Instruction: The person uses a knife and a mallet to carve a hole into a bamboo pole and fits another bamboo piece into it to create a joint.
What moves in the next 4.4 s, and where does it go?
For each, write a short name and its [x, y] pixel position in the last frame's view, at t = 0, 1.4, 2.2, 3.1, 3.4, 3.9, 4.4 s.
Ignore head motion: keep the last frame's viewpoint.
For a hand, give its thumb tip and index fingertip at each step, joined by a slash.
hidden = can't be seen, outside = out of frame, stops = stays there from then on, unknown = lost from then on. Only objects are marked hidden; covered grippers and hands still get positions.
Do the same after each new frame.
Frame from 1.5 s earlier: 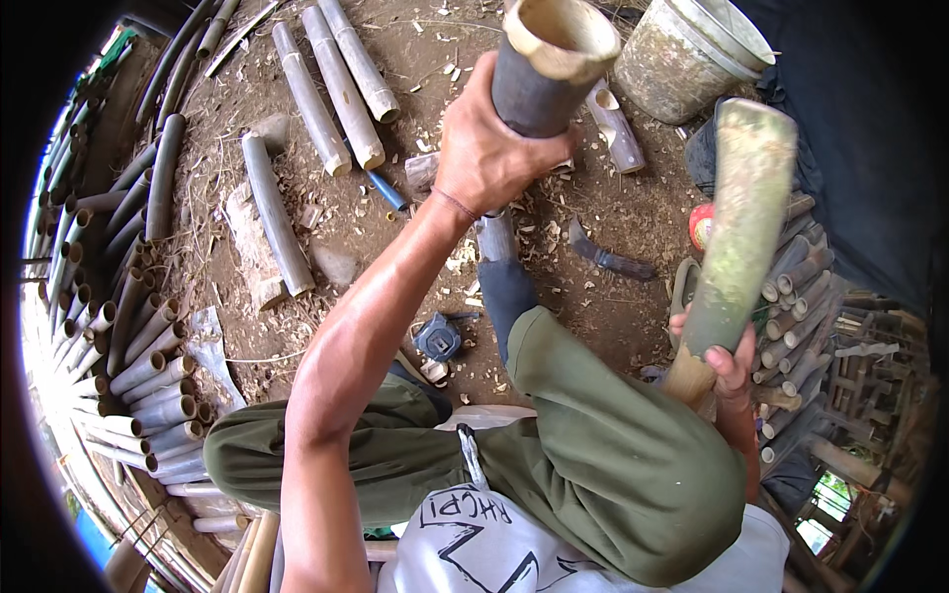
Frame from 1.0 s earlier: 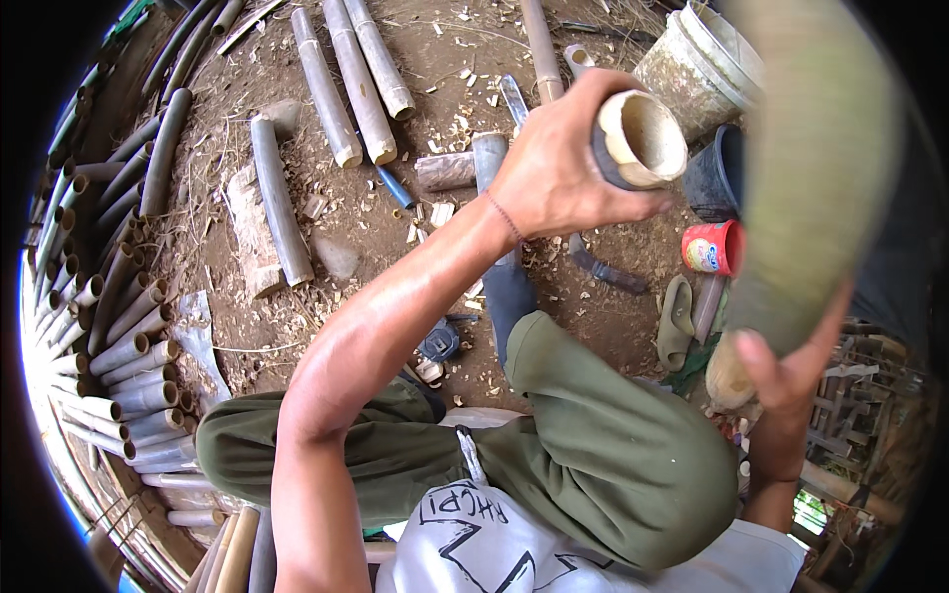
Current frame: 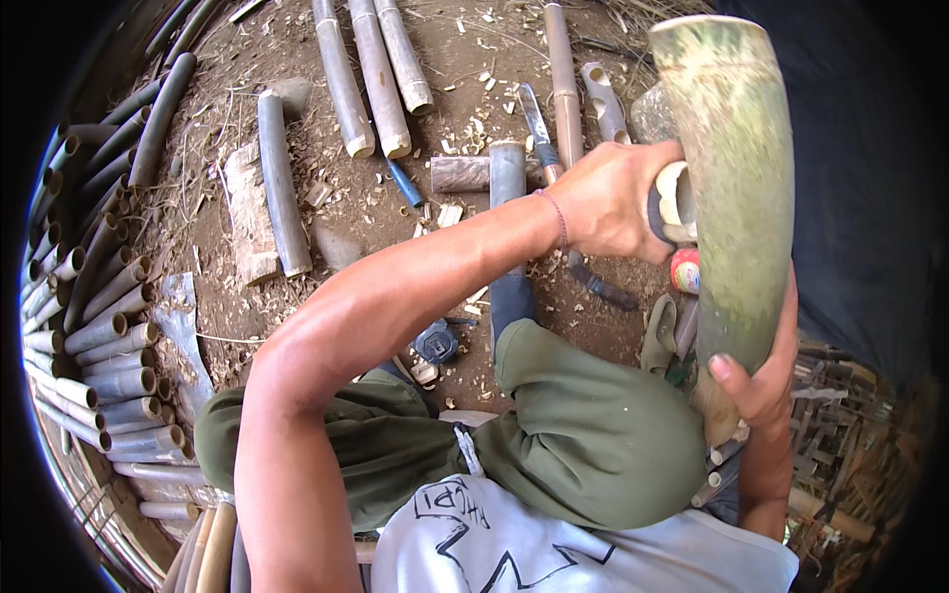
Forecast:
dark bamboo tube with whittled end: [667, 203] [659, 212] [672, 211] [689, 206] [687, 206] [642, 238] [630, 207]
greenish wooden club mallet: [737, 215] [752, 224] [555, 318] [555, 304] stops
small dark curved carving knife: [599, 283] [599, 283] [599, 283] [605, 273] [608, 270] [620, 310] [620, 310]
left hand: [672, 255]/[689, 183] [655, 258]/[680, 184] [684, 245]/[659, 182] [698, 235]/[678, 191] [682, 226]/[665, 186] [630, 250]/[585, 132] [548, 233]/[537, 192]
right hand: [720, 367]/[773, 254] [699, 387]/[731, 276] [570, 353]/[579, 328] [537, 285]/[530, 258] [604, 290]/[605, 268] [550, 371]/[569, 337] [651, 251]/[675, 198]

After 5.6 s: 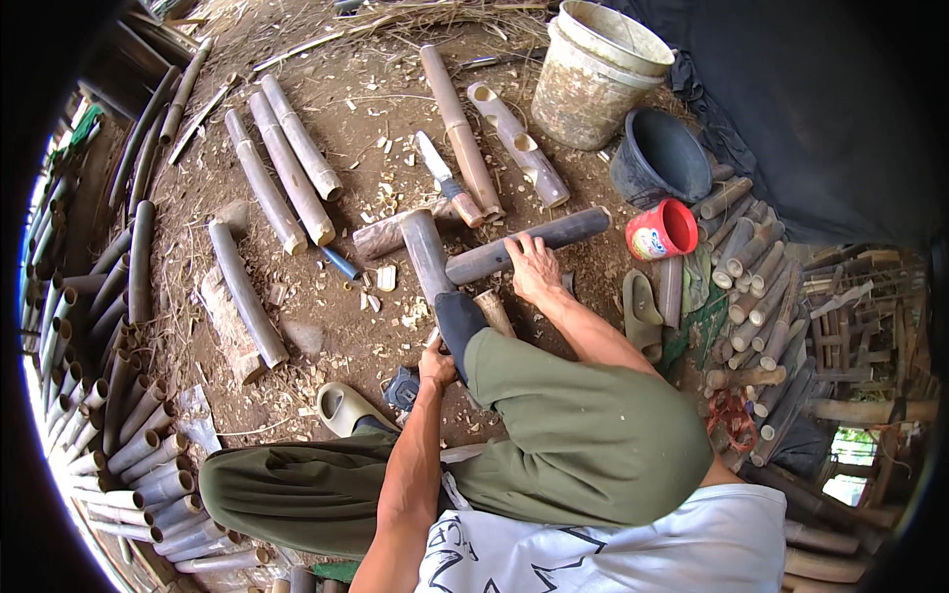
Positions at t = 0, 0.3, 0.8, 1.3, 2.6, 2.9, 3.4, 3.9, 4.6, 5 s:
machete with wooden handle: [446, 179] [446, 179] [441, 166] [484, 117] [577, 174] [705, 232] [666, 151] [441, 180] [434, 183] [448, 195]
left hand: [465, 349]/[452, 337] [422, 318]/[424, 322] [449, 255]/[429, 264] [429, 237]/[401, 259] [370, 227]/[362, 244] [339, 261]/[330, 273] [349, 248]/[320, 266] [349, 243]/[334, 264] [304, 255]/[329, 247] [300, 257]/[321, 236]
right hand: [520, 271]/[509, 242] [524, 265]/[503, 241] [470, 224]/[482, 193] [520, 171]/[515, 151] [618, 182]/[628, 191] [728, 244]/[725, 243] [718, 198]/[707, 159] [464, 210]/[458, 173] [449, 204]/[454, 175] [491, 209]/[508, 194]

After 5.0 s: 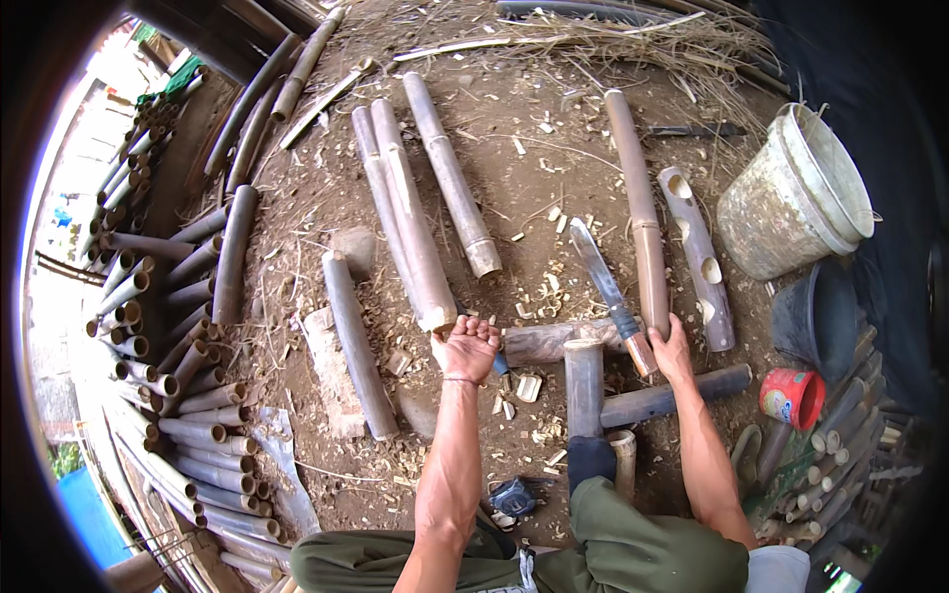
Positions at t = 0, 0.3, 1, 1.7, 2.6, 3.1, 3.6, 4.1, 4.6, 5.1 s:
machete with wooden handle: [609, 296] [609, 296] [590, 277] [610, 277] [640, 291] [745, 311] [739, 312] [711, 350] [667, 391] [692, 361]
long grey bamboo pole: [381, 200] [381, 200] [386, 228] [534, 341] [381, 354] [565, 426] [561, 418] [560, 416] [589, 418] [409, 268]
long pinkish-grey bamboo pole: [411, 213] [420, 207] [430, 210] stops
left hand: [429, 331]/[460, 322] [433, 318]/[478, 308] [436, 319]/[423, 321] [475, 383]/[480, 318] [513, 417]/[457, 359] outside/[384, 499] outside/[379, 500] outside/[368, 496] [482, 566]/[422, 458] [434, 272]/[412, 273]
right hand: [650, 329]/[670, 311] [677, 317]/[672, 311] [601, 330]/[611, 294] [689, 304]/[637, 314] [659, 353]/[663, 323] [727, 367]/[724, 342] [728, 365]/[722, 343] [730, 381]/[726, 364] [686, 399]/[682, 386] [709, 418]/[719, 358]

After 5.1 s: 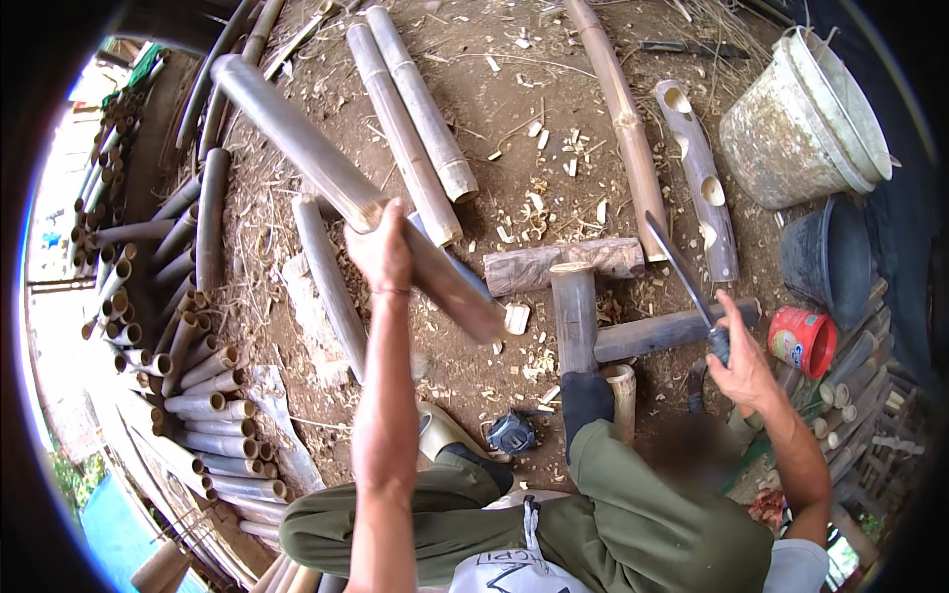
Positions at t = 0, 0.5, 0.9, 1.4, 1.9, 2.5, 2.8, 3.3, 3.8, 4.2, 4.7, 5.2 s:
greenish wooden club mallet: [621, 402] [621, 407] [620, 410] [751, 351] [736, 285] [687, 231] [748, 220] [647, 246] [745, 281] [698, 275] [658, 350] [612, 417]
machete with wooden handle: [692, 289] [490, 224] [476, 205] [497, 281] [493, 284] [498, 280] [493, 285] [502, 283] [494, 252] [501, 348] [502, 350] [500, 341]
long grey bamboo pole: [360, 202] [397, 178] stops
left hand: [390, 202]/[372, 207] [524, 271]/[527, 278] [464, 273]/[448, 273] [478, 295]/[435, 294] [472, 297]/[432, 297] [473, 296]/[442, 292] [473, 300]/[442, 293] [480, 296]/[439, 295] [474, 288]/[444, 285] [461, 368]/[450, 357] [460, 369]/[450, 356] [459, 354]/[448, 348]
right hand: [712, 355]/[723, 288] [588, 367]/[636, 306] [605, 461]/[632, 429] [757, 443]/[740, 374] [750, 369]/[729, 276] [666, 302]/[692, 226] [696, 259]/[740, 182] [664, 324]/[696, 248] [740, 323]/[729, 262] [703, 355]/[714, 267] unknown

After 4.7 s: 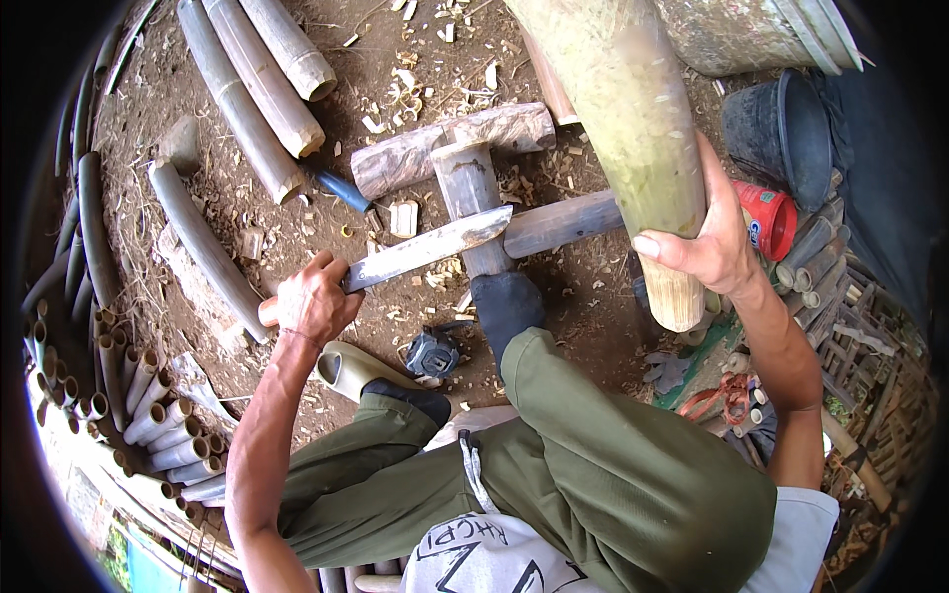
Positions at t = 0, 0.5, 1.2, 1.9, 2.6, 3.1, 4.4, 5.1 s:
greenish wooden club mallet: [582, 238] [530, 337] [555, 372] [561, 336] [556, 376] [677, 180] [669, 68] [598, 89]
machete with wooden handle: [400, 258] [398, 248] [395, 241] [394, 235] [415, 256] [381, 181] [375, 177] [396, 253]
left hand: [354, 292]/[340, 280] [349, 275]/[337, 270] [347, 268]/[337, 260] [347, 264]/[334, 255] [378, 288]/[350, 277] [343, 208]/[308, 223] [344, 198]/[309, 214] [349, 286]/[336, 268]

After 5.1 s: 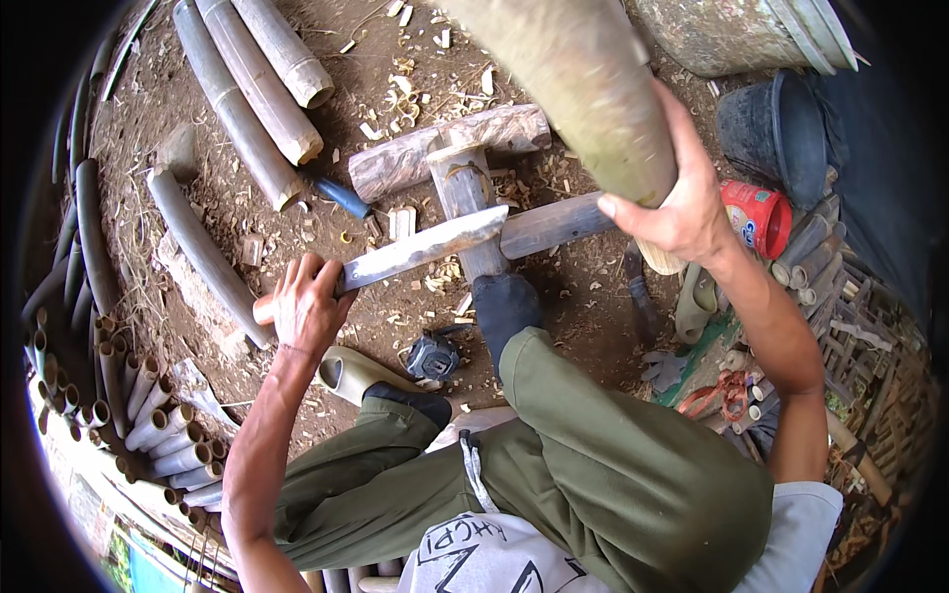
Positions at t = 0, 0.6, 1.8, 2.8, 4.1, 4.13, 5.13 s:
greenish wooden club mallet: [593, 96] [513, 331] [555, 138] [573, 329] stops
machete with wooden handle: [396, 258] [392, 246] [382, 191] [247, 202] [245, 209] stops
small dark curved carving knife: [641, 294] [641, 294] [641, 294] [638, 283] [516, 221] [513, 220] [428, 265]
left hand: [350, 292]/[337, 274] [344, 274]/[331, 262] [349, 211]/[315, 229] [297, 229]/[263, 215] [514, 206]/[529, 234] [513, 204]/[533, 223] [414, 307]/[396, 290]
right hand: [612, 194]/[639, 75] [588, 286]/[543, 239] [602, 243]/[608, 138] [637, 315]/[653, 286] [537, 246]/[530, 216] [543, 240]/[533, 213] [416, 239]/[407, 272]

